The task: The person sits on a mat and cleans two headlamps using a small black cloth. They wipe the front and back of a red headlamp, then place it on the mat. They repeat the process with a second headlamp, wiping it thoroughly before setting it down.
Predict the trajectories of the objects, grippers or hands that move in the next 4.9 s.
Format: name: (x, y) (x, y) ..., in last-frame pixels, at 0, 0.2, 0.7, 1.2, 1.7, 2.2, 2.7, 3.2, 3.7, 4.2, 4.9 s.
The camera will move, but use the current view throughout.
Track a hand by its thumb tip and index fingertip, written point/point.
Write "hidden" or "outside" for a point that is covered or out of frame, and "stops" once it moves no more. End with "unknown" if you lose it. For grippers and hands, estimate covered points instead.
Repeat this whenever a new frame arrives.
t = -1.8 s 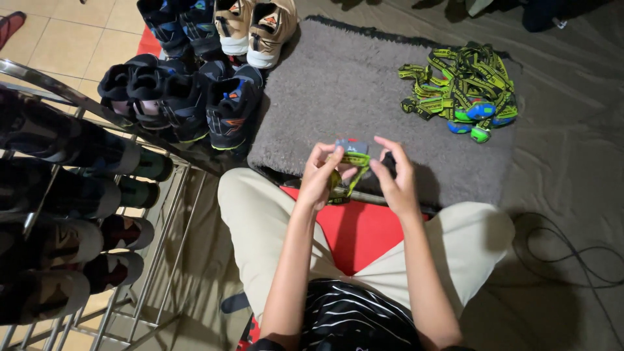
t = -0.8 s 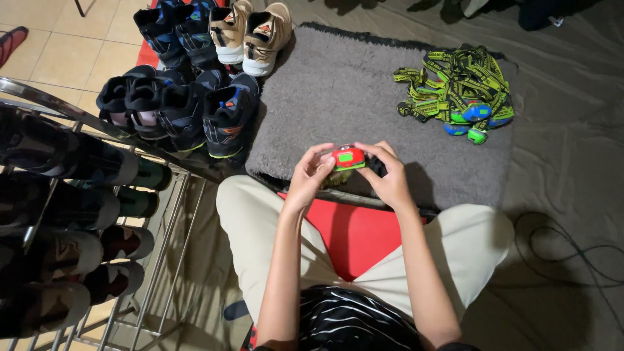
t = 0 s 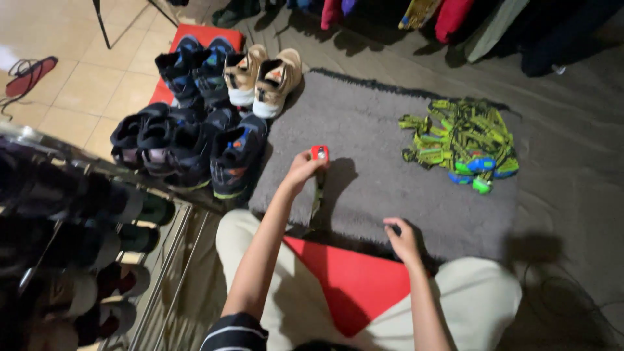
red headlamp with yellow-black strap: (320, 155) (339, 103) (311, 130) (301, 145) stops
red headlamp with yellow-black strap: hidden hidden hidden hidden hidden hidden hidden hidden (428, 168) (356, 181) (310, 209)
small black cloth: (394, 230) (401, 231) (403, 233) (424, 229) (445, 225) (464, 221) (468, 226) (471, 231) stops
blue headlamp with yellow-black strap: (482, 164) (482, 164) (482, 164) (482, 164) (482, 164) (482, 164) (471, 151) (477, 158) stops
left hand: (331, 164)/(326, 158) (345, 109)/(338, 99) (321, 131)/(304, 133) (310, 160)/(291, 144) (365, 213)/(364, 199) (482, 176)/(480, 152) (479, 159)/(470, 147) (421, 174)/(413, 150) (424, 182)/(422, 161) (355, 191)/(356, 173) (313, 202)/(310, 207)
right hand: (386, 226)/(384, 220) (393, 226)/(390, 222) (395, 224)/(393, 220) (398, 226)/(396, 218) (458, 196)/(463, 188) (458, 221)/(470, 213) (477, 200)/(497, 185) (454, 194)/(458, 184) (458, 179)/(455, 159) (433, 189)/(436, 173) (365, 216)/(366, 210)

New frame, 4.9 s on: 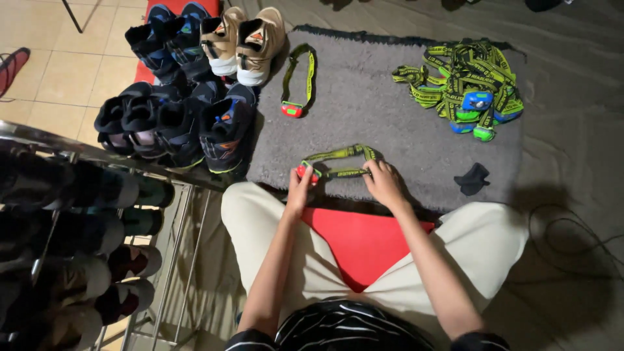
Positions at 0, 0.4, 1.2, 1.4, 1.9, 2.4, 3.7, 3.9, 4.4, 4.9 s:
red headlamp with yellow-black strap: (308, 175) (312, 171) (350, 167) (340, 166) (326, 169) (332, 167) (321, 173) (317, 172) (341, 177) (314, 166)
small black cloth: (473, 179) (473, 179) (473, 179) (473, 179) (475, 175) (336, 165) (316, 163) (320, 168) (340, 161) (329, 188)
left hand: (310, 167)/(308, 173) (303, 154)/(303, 157) (332, 172)/(326, 143) (335, 171)/(323, 149) (311, 165)/(312, 161) (323, 163)/(328, 147) (312, 168)/(310, 148) (315, 173)/(310, 151) (338, 179)/(336, 151) (313, 172)/(298, 152)
right hand: (364, 176)/(364, 170) (370, 188)/(367, 177) (372, 170)/(369, 175) (354, 180)/(357, 181) (458, 184)/(470, 171) (339, 170)/(338, 163) (334, 178)/(326, 156) (335, 184)/(326, 164) (356, 173)/(348, 155) (335, 183)/(331, 169)

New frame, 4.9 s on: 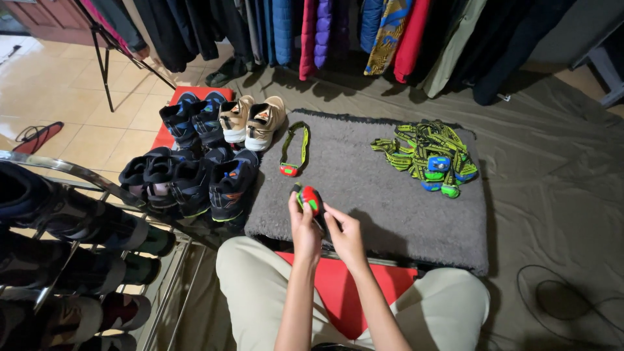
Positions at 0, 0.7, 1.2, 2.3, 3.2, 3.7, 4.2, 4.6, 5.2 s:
red headlamp with yellow-black strap: (309, 200) (324, 215) (303, 195) (316, 200) (315, 198) (326, 200) (323, 203) (327, 206) (323, 213)
small black cloth: (321, 216) (310, 203) (301, 201) (317, 198) (341, 220) (343, 218) (337, 220) (340, 222) (342, 224)
left hand: (308, 203)/(296, 189) (326, 217)/(313, 201) (302, 203)/(297, 193) (305, 205)/(306, 188) (305, 204)/(302, 192) (323, 206)/(311, 196) (319, 210)/(310, 201) (324, 213)/(315, 205) (321, 213)/(314, 212)
right hand: (326, 213)/(322, 203) (334, 210)/(317, 197) (323, 214)/(306, 206) (331, 213)/(318, 200) (331, 210)/(332, 213) (331, 209)/(333, 190) (328, 212)/(328, 193) (330, 213)/(333, 198) (336, 214)/(330, 210)

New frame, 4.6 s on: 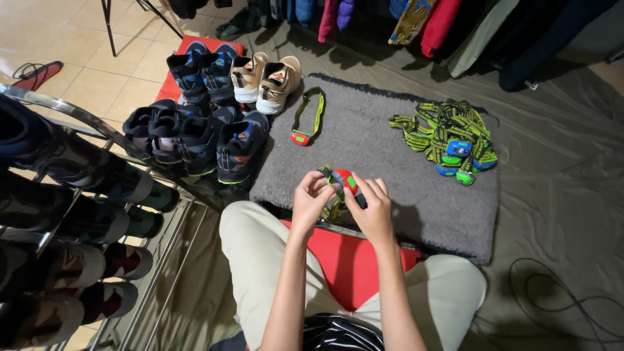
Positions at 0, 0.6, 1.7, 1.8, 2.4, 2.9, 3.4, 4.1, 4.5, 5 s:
small black cloth: (361, 200) (361, 203) (359, 202) (361, 200) (368, 210) (371, 211) (373, 209) (350, 177) (355, 187) (345, 202)
left hand: (338, 188)/(329, 179) (334, 187)/(326, 186) (339, 184)/(328, 185) (338, 184)/(328, 184) (332, 180)/(337, 170) (328, 178)/(339, 167) (329, 177)/(339, 169) (325, 177)/(334, 166) (335, 183)/(345, 173) (331, 180)/(336, 166)
right hand: (346, 189)/(352, 173) (352, 191)/(347, 186) (347, 193)/(347, 179) (346, 191)/(349, 175) (374, 182)/(368, 179) (376, 181)/(370, 179) (379, 183)/(371, 179) (350, 197)/(335, 181) (358, 189)/(356, 177) (353, 203)/(337, 193)

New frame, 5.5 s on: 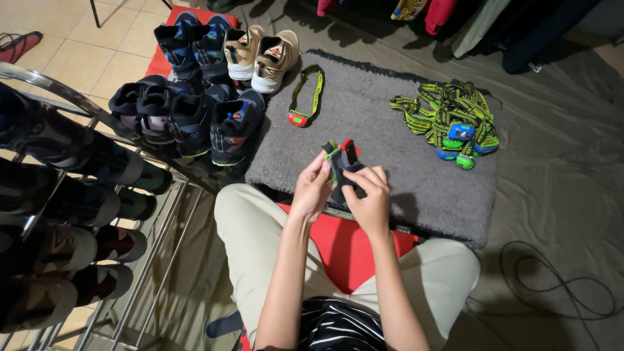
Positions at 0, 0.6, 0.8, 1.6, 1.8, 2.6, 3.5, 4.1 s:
red headlamp with yellow-black strap: (341, 160) (346, 159) (349, 161) (344, 162) (345, 164) (333, 163) (328, 161) (334, 163)
small black cloth: (347, 181) (350, 187) (365, 179) (352, 185) (347, 172) (348, 175) (341, 163) (345, 170)
left hand: (330, 162)/(331, 147) (331, 161)/(331, 144) (329, 161)/(331, 145) (325, 164)/(327, 150) (330, 165)/(332, 149) (309, 151)/(321, 144) (327, 166)/(320, 148) (332, 160)/(327, 143)
right hand: (348, 180)/(342, 172) (349, 180)/(347, 172) (370, 179)/(366, 174) (361, 185)/(344, 181) (364, 176)/(347, 164) (360, 175)/(341, 167) (351, 175)/(335, 168) (354, 175)/(340, 164)

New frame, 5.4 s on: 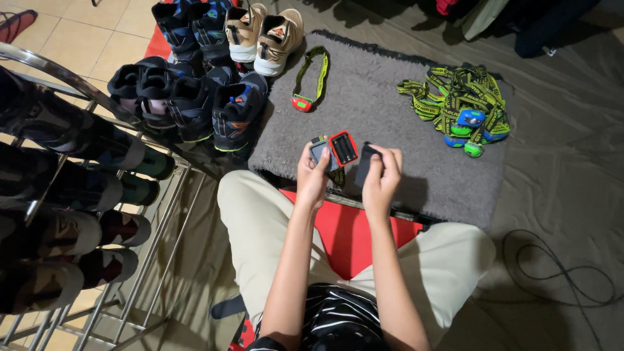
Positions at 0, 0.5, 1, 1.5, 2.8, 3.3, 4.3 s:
small black cloth: (365, 164) (367, 158) (362, 155) (356, 167) (363, 170) (365, 161) (352, 164)
left hand: (326, 147)/(323, 138) (325, 146)/(323, 140) (324, 146)/(319, 138) (327, 146)/(324, 138) (331, 147)/(331, 138) (323, 134)/(322, 126) (326, 146)/(338, 138)
right hand: (378, 156)/(369, 146) (375, 151)/(367, 143) (372, 158)/(358, 150) (353, 160)/(340, 153) (373, 157)/(372, 146) (355, 158)/(361, 145) (344, 164)/(349, 155)

